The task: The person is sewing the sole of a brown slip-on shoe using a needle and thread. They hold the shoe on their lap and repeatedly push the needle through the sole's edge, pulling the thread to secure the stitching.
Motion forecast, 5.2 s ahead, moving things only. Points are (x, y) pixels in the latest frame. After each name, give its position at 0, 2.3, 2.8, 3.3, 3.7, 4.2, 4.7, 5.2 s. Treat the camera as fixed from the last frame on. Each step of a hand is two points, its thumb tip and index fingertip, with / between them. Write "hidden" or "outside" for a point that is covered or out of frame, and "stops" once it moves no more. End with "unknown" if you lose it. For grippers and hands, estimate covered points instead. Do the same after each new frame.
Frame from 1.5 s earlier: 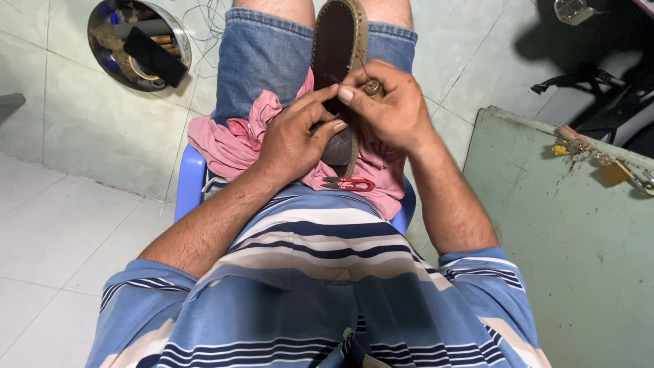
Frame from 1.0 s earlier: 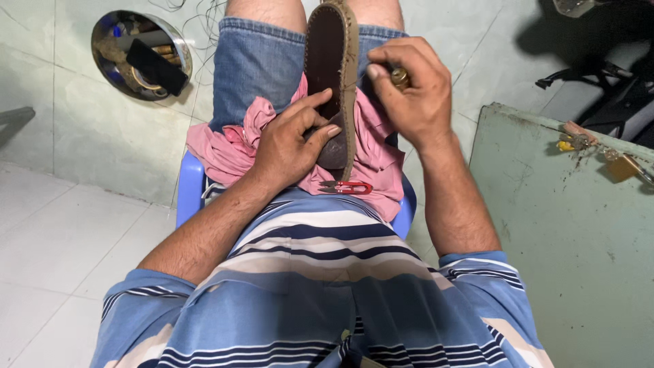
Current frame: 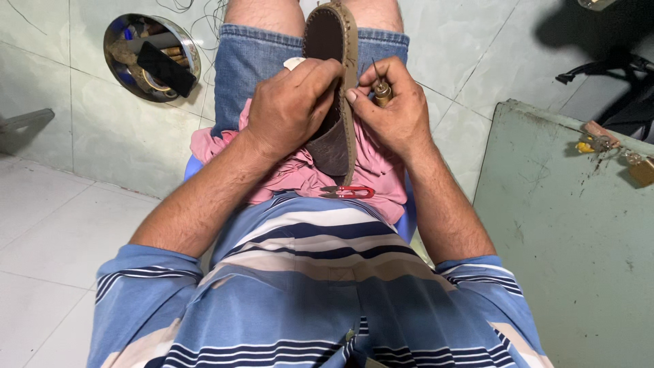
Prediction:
brown slip-on shoe: (335, 94) hidden hidden (322, 99) (323, 98) (324, 93) (330, 100) (342, 111)
stitching awl with brass collar: (381, 90) hidden hidden (298, 17) (300, 20) (290, 16) (318, 66) (350, 122)
red thread snips: (348, 192) (387, 106) (371, 97) (380, 92) (379, 95) (384, 157) (339, 212) (342, 192)
right hand: (352, 93)/(366, 84) (381, 108)/(376, 93) (355, 100)/(360, 81) (367, 86)/(372, 74) (367, 91)/(372, 73) (358, 163)/(362, 143) (338, 226)/(329, 207) (334, 135)/(353, 105)

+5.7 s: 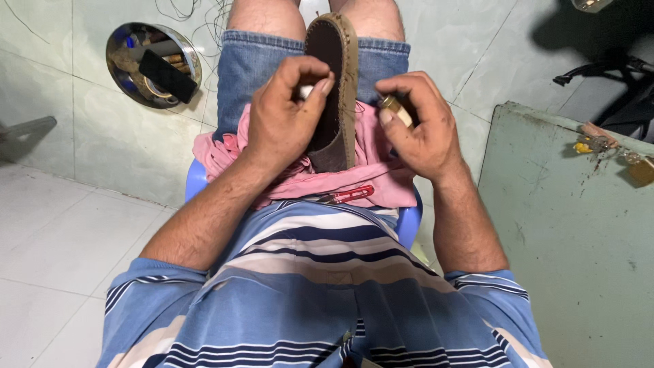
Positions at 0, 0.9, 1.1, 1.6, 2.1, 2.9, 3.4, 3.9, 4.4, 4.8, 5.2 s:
stitching awl with brass collar: (394, 108) (370, 102) (364, 104) (364, 102) (367, 96) (372, 86) (377, 92) (391, 91) (366, 99) (363, 97) (359, 95)
left hand: (327, 84)/(324, 73) (331, 107)/(322, 95) (340, 116)/(328, 98) (338, 115)/(330, 96) (339, 115)/(331, 98) (345, 116)/(339, 98) (346, 118)/(346, 100) (353, 123)/(323, 80) (343, 118)/(327, 75) stops
right hand: (391, 111)/(383, 84) (367, 107)/(353, 84) (362, 108)/(348, 85) (359, 104)/(345, 84) (365, 97)/(357, 73) (392, 83)/(360, 73) (384, 92)/(358, 76) (377, 87)/(371, 64) (366, 99)/(358, 70) (372, 99)/(355, 71) (366, 97)/(350, 72)

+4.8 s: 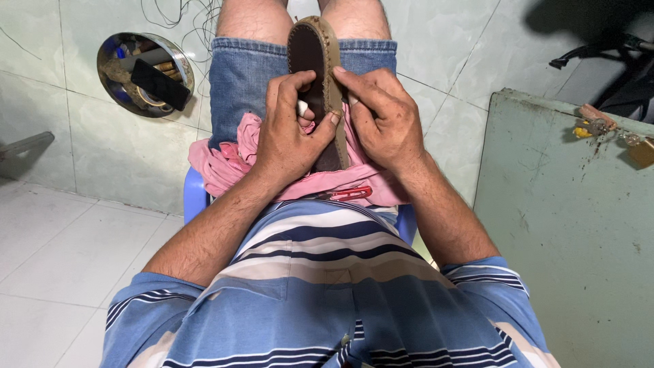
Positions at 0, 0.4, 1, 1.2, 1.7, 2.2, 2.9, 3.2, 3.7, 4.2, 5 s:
brown slip-on shoe: (320, 94) (319, 94) (318, 95) (319, 94) (313, 96) (306, 103) (307, 104) (306, 105) (312, 105) (312, 106) (306, 106)
stitching awl with brass collar: (350, 98) (346, 96) (349, 93) (352, 89) (372, 92) (341, 95) (344, 96) (340, 94) (339, 94) (339, 95) (345, 97)
left hand: (333, 118)/(313, 77) (332, 118)/(312, 77) (332, 119)/(312, 77) (333, 119)/(312, 77) (318, 41)/(322, 9) (320, 42)/(304, 28) (318, 40)/(301, 27) (319, 38)/(299, 26) (320, 34)/(299, 26) (324, 33)/(292, 24) (314, 36)/(300, 28)
right hand: (360, 99)/(340, 72) (353, 98)/(335, 73) (351, 92)/(337, 66) (354, 86)/(340, 60) (370, 96)/(360, 76) (352, 102)/(335, 81) (349, 101)/(335, 80) (351, 101)/(334, 81) (350, 100)/(328, 77) (343, 103)/(330, 74) (356, 102)/(338, 82)

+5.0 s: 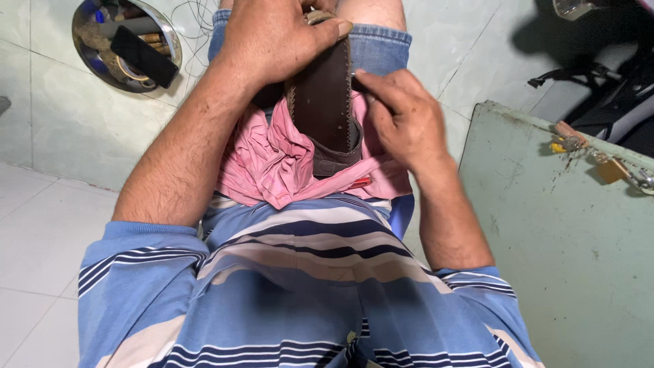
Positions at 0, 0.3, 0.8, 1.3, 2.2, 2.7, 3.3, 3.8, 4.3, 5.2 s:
stitching awl with brass collar: (366, 90) (363, 88) (363, 88) (359, 89) (374, 86) (364, 87) (368, 82) (365, 82) (357, 85) (368, 75)
left hand: (343, 24)/(329, 13) (342, 21)/(329, 11) (345, 23)/(328, 13) (346, 24)/(326, 14) (345, 24)/(331, 13) (344, 23)/(333, 13) (345, 22)/(333, 11) (345, 20)/(332, 11) (342, 19)/(331, 10) (327, 6)/(288, 36)
right hand: (376, 96)/(361, 74) (375, 93)/(356, 72) (370, 94)/(353, 68) (364, 98)/(351, 66) (376, 88)/(364, 68) (370, 93)/(353, 71) (373, 90)/(359, 62) (373, 87)/(353, 61) (366, 95)/(353, 64) (371, 82)/(369, 57)

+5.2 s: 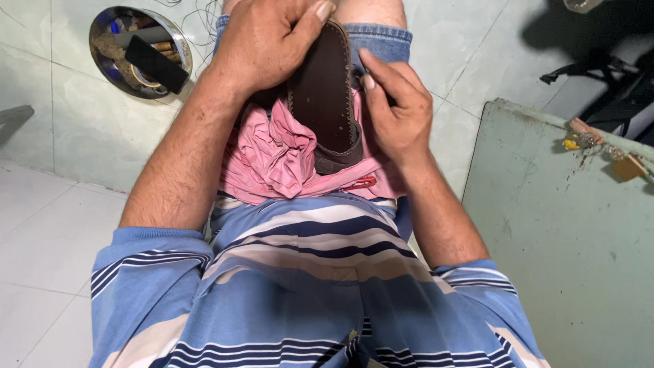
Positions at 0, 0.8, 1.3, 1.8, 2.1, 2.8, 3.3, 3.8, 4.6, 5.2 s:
brown slip-on shoe: (324, 96) (325, 97) (338, 93) (344, 88) (345, 89) (346, 91) (345, 91) (348, 87) (354, 93) (356, 90)
stitching awl with brass collar: (366, 75) (365, 85) (419, 73) (413, 77) (404, 77) (416, 36) (410, 32) (426, 37) (435, 50) (426, 43)
left hand: (325, 8)/(287, 39) (316, 46)/outside (332, 65)/outside (331, 51)/(325, 9) (333, 51)/(328, 12) (335, 48)/(327, 17) (335, 49)/(329, 17) (335, 51)/(331, 10) (373, 76)/outside (372, 79)/outside
right hand: (369, 81)/(366, 56) (369, 88)/(358, 65) (405, 65)/(402, 43) (387, 74)/(395, 42) (385, 71)/(385, 69) (394, 37)/(396, 10) (392, 33)/(400, 5) (416, 36)/(409, 3) (419, 47)/(407, 37) (421, 40)/(396, 34)

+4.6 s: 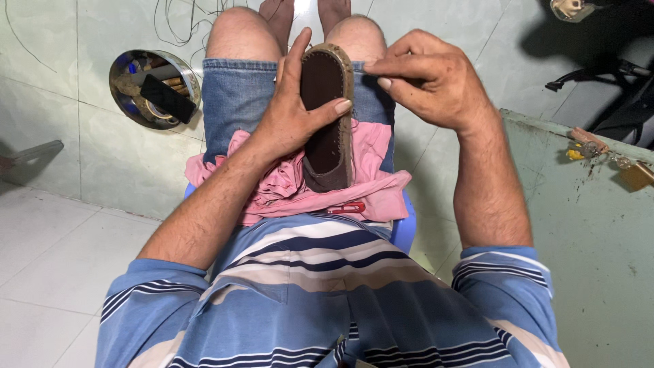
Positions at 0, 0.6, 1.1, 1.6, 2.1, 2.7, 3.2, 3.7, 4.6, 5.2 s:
stitching awl with brass collar: (396, 79) (389, 73) (384, 75) (375, 72) (370, 68) (369, 65) (377, 73) (375, 70) (411, 44) (381, 58)
left hand: (345, 104)/(304, 31) (344, 108)/(310, 34) (347, 107)/(310, 34) (350, 107)/(311, 34) (351, 110)/(316, 35) (353, 109)/(316, 34) (348, 110)/(320, 43) (346, 110)/(321, 44) (346, 111)/(313, 39) (331, 107)/(314, 59)
right hand: (382, 77)/(368, 69) (384, 70)/(359, 67) (388, 70)/(357, 64) (376, 65)/(353, 67) (365, 68)/(350, 71) (354, 70)/(350, 71) (372, 74)/(353, 65) (356, 70)/(354, 65) (390, 42)/(392, 41) (356, 63)/(349, 43)

